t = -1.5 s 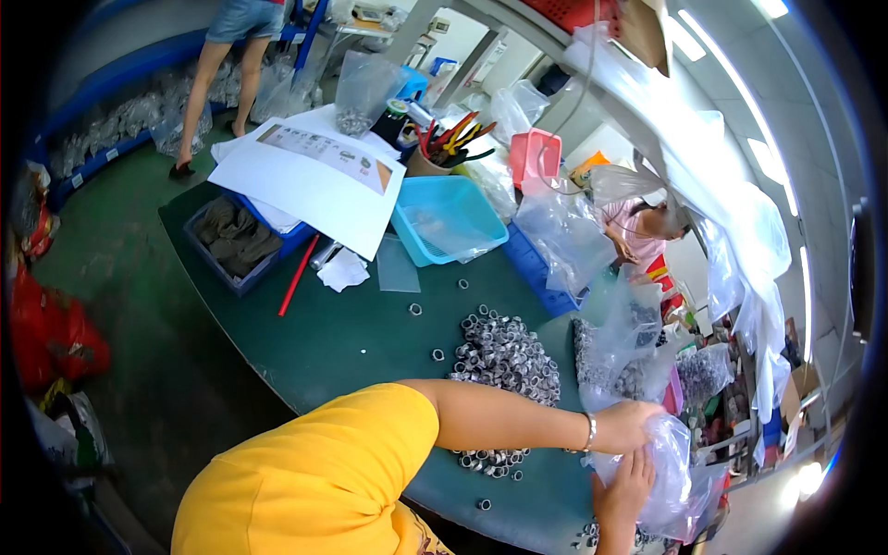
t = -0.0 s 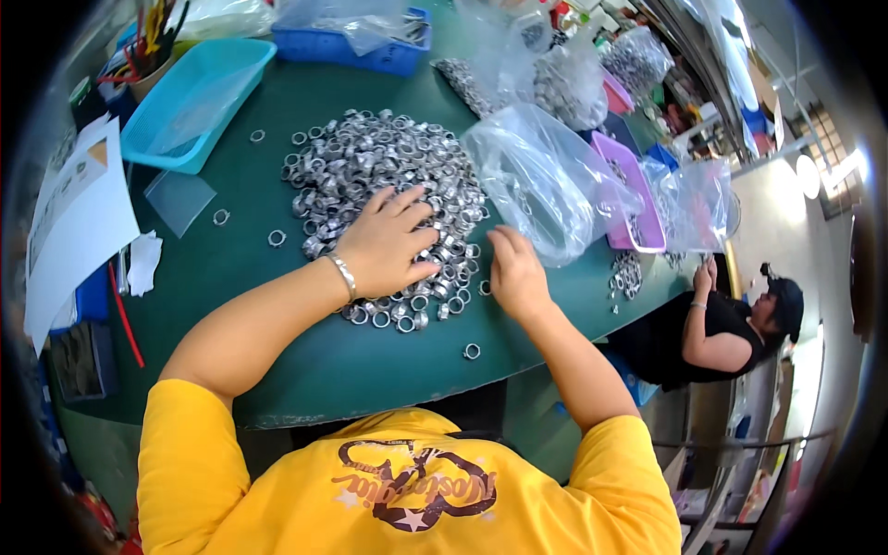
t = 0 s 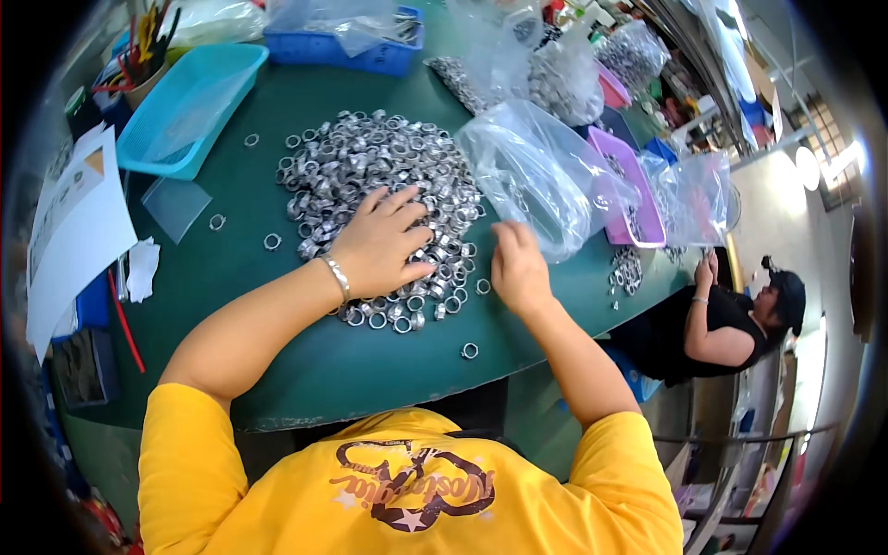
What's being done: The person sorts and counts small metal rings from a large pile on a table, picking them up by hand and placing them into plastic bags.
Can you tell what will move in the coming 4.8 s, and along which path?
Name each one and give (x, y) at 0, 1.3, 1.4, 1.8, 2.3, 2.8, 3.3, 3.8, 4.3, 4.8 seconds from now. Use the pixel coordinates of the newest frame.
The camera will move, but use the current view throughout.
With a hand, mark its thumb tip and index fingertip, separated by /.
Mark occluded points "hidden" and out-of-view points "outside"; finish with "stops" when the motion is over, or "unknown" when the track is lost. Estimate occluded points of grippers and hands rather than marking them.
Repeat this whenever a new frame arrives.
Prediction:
clear plastic bag: (538, 178) (553, 190) (544, 191) (559, 207) (548, 224) (548, 224) (570, 194) (548, 199) (556, 202) (556, 202)
metal ring: hidden hidden hidden (481, 301) (482, 297) (494, 310) (569, 307) hidden hidden hidden
metal ring: hidden hidden hidden (506, 302) (496, 300) (491, 321) (563, 317) hidden hidden hidden
metal ring: hidden hidden hidden hidden hidden hidden (512, 290) (512, 290) (493, 282) (590, 217)
left hand: (427, 268)/(429, 234) (488, 187)/(498, 186) (472, 191)/(481, 191) (463, 209)/(476, 204) (468, 307)/(473, 299) (478, 311)/(477, 288) (513, 167)/(515, 134) (504, 168)/(504, 142) (464, 267)/(466, 260) (387, 308)/(392, 300)
right hand: (502, 256)/(499, 227) (490, 296)/(481, 277) (510, 292)/(506, 271) (547, 255)/(547, 242) (495, 302)/(499, 294) (489, 317)/(494, 298) (555, 311)/(572, 299) (590, 216)/(588, 196) (486, 292)/(490, 272) (579, 227)/(590, 209)

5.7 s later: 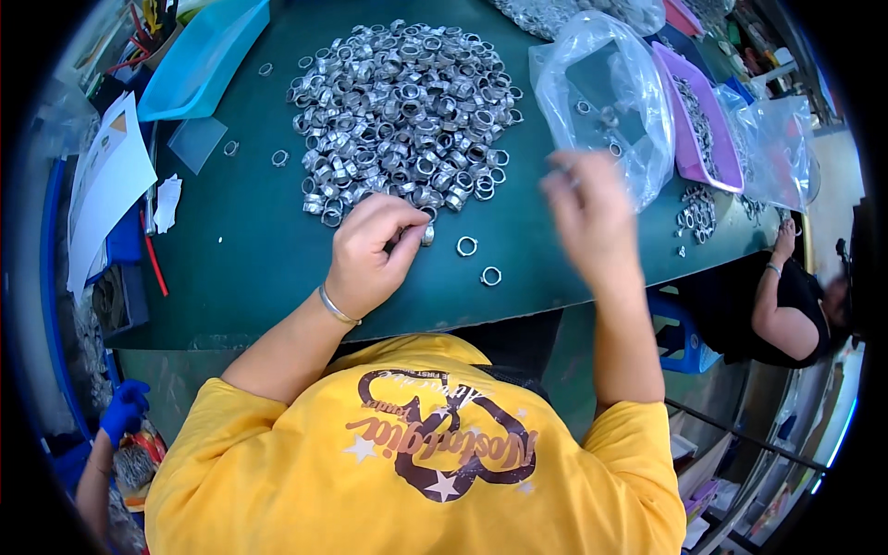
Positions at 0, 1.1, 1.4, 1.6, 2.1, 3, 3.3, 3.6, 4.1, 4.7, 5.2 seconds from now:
left hand: (420, 225)/(425, 220) (433, 265)/(451, 223) (431, 263)/(449, 224) (431, 262)/(448, 222) (436, 260)/(452, 220) (469, 234)/(471, 213) (432, 207)/(431, 194) (384, 205)/(390, 200) stops
right hand: (556, 192)/(559, 160) (492, 235)/(503, 209) (492, 231)/(501, 204) (501, 227)/(514, 204) (558, 193)/(568, 169) (527, 218)/(535, 208) (556, 209)/(558, 192) (644, 137)/(651, 131) (522, 205)/(505, 189) (475, 242)/(473, 199) (458, 239)/(466, 231)

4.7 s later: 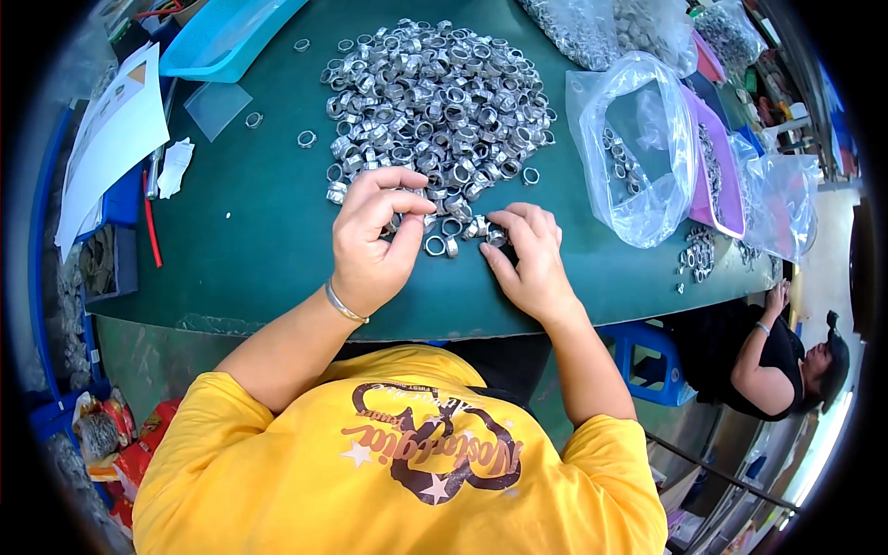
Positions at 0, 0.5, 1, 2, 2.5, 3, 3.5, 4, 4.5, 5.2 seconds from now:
handful of metal rings: hidden hidden hidden (499, 250) (499, 254) (499, 254) (492, 257) (480, 262) (511, 264) (539, 257)
left hand: (414, 209)/(424, 207) (410, 209)/(417, 207) (403, 197)/(409, 177) (435, 252)/(448, 211) (435, 251)/(447, 212) (435, 250)/(447, 212) (434, 251)/(447, 211) (434, 248)/(442, 212) (427, 234)/(436, 217) (427, 231)/(438, 228)
right hand: (489, 254)/(494, 212) (474, 249)/(484, 243) (507, 182)/(516, 161) (518, 261)/(533, 244) (543, 261)/(555, 253) (519, 269)/(520, 234) (484, 278)/(505, 248) (464, 263)/(476, 237) (500, 280)/(501, 258) (535, 260)/(540, 248)

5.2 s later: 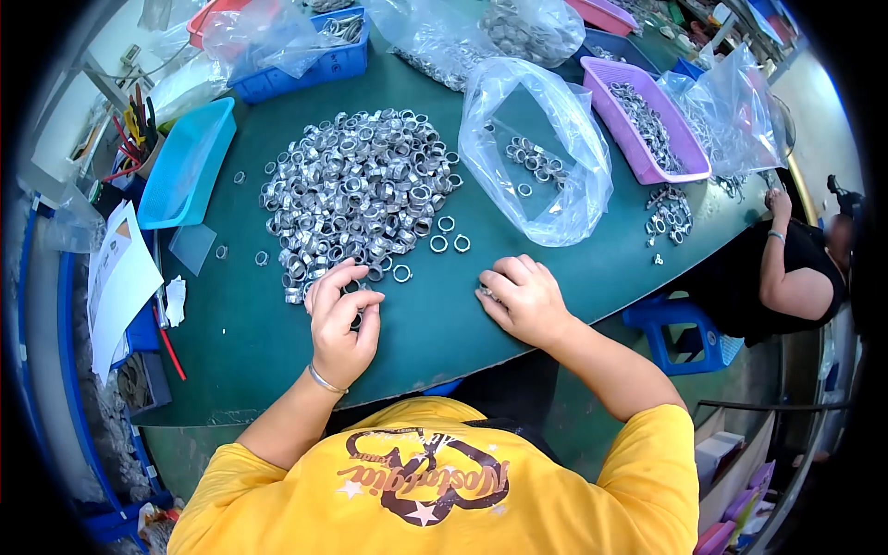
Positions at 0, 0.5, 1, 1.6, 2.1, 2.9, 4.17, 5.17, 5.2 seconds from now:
metal ring: hidden (507, 297) (503, 270) (445, 252) hidden hidden hidden hidden hidden
metal ring: hidden hidden hidden hidden hidden (427, 277) (400, 276) hidden hidden
left hand: (371, 304)/(376, 300) (412, 274)/(420, 265) (436, 258)/(438, 253) (405, 274)/(408, 253) (365, 272)/(365, 261) (391, 275)/(394, 268) (377, 265)/(383, 260) (384, 262)/(388, 248) (383, 263)/(388, 248)
right hand: (485, 295)/(483, 283) (506, 177)/(514, 156) (504, 277)/(506, 252) (446, 264)/(444, 239) (512, 180)/(514, 161) (428, 277)/(415, 259) (399, 279)/(377, 257) (410, 261)/(381, 238) (418, 261)/(388, 242)

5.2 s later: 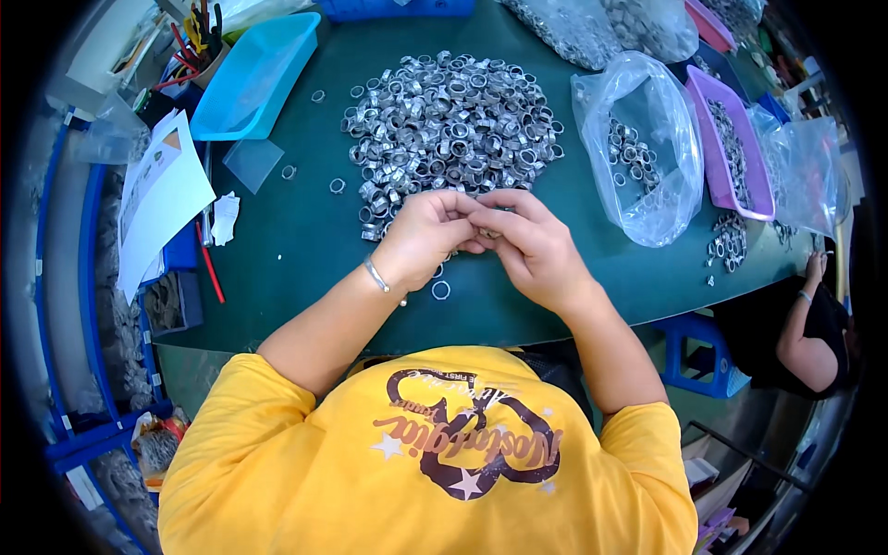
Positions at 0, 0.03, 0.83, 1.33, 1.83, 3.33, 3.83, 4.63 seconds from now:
metal ring: hidden hidden (456, 214) (455, 228) (328, 92) hidden hidden hidden
metal ring: hidden hidden (489, 218) (505, 225) (502, 242) hidden hidden hidden
left hand: (477, 217)/(484, 204) (477, 218)/(484, 204) (457, 217)/(462, 206) (469, 238)/(471, 215) (333, 108)/(323, 107) (485, 264)/(486, 249) (441, 217)/(441, 208) (451, 226)/(458, 217)
right hand: (509, 224)/(489, 195) (516, 226)/(495, 201) (486, 226)/(489, 211) (522, 218)/(508, 208) (505, 237)/(505, 227) (505, 259)/(502, 242) (646, 176)/(644, 147) (482, 230)/(475, 214)

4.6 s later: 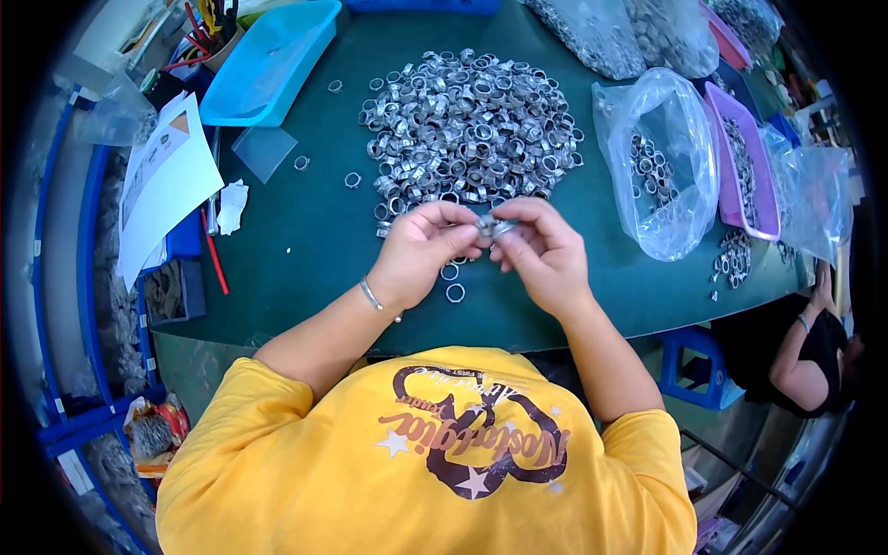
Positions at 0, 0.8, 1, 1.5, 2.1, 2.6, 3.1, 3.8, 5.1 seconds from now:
metal ring: hidden (486, 214) (496, 229) hidden hidden hidden hidden hidden hidden
metal ring: hidden (502, 256) (502, 256) (502, 256) (502, 256) (484, 265) hidden hidden hidden
left hand: (470, 228)/(477, 219) (475, 224)/(480, 210) (482, 236)/(485, 217) (474, 228)/(475, 219) (472, 239)/(477, 230) (470, 244)/(470, 235) (442, 257)/(445, 245) (448, 264)/(449, 244) (443, 276)/(448, 254)
right hand: (501, 234)/(495, 218) (508, 228)/(503, 213) (515, 236)/(502, 218) (554, 233)/(535, 217) (664, 176)/(660, 153) (496, 260)/(485, 246) (542, 222)/(524, 205) (609, 189)/(618, 163) (474, 294)/(483, 272)

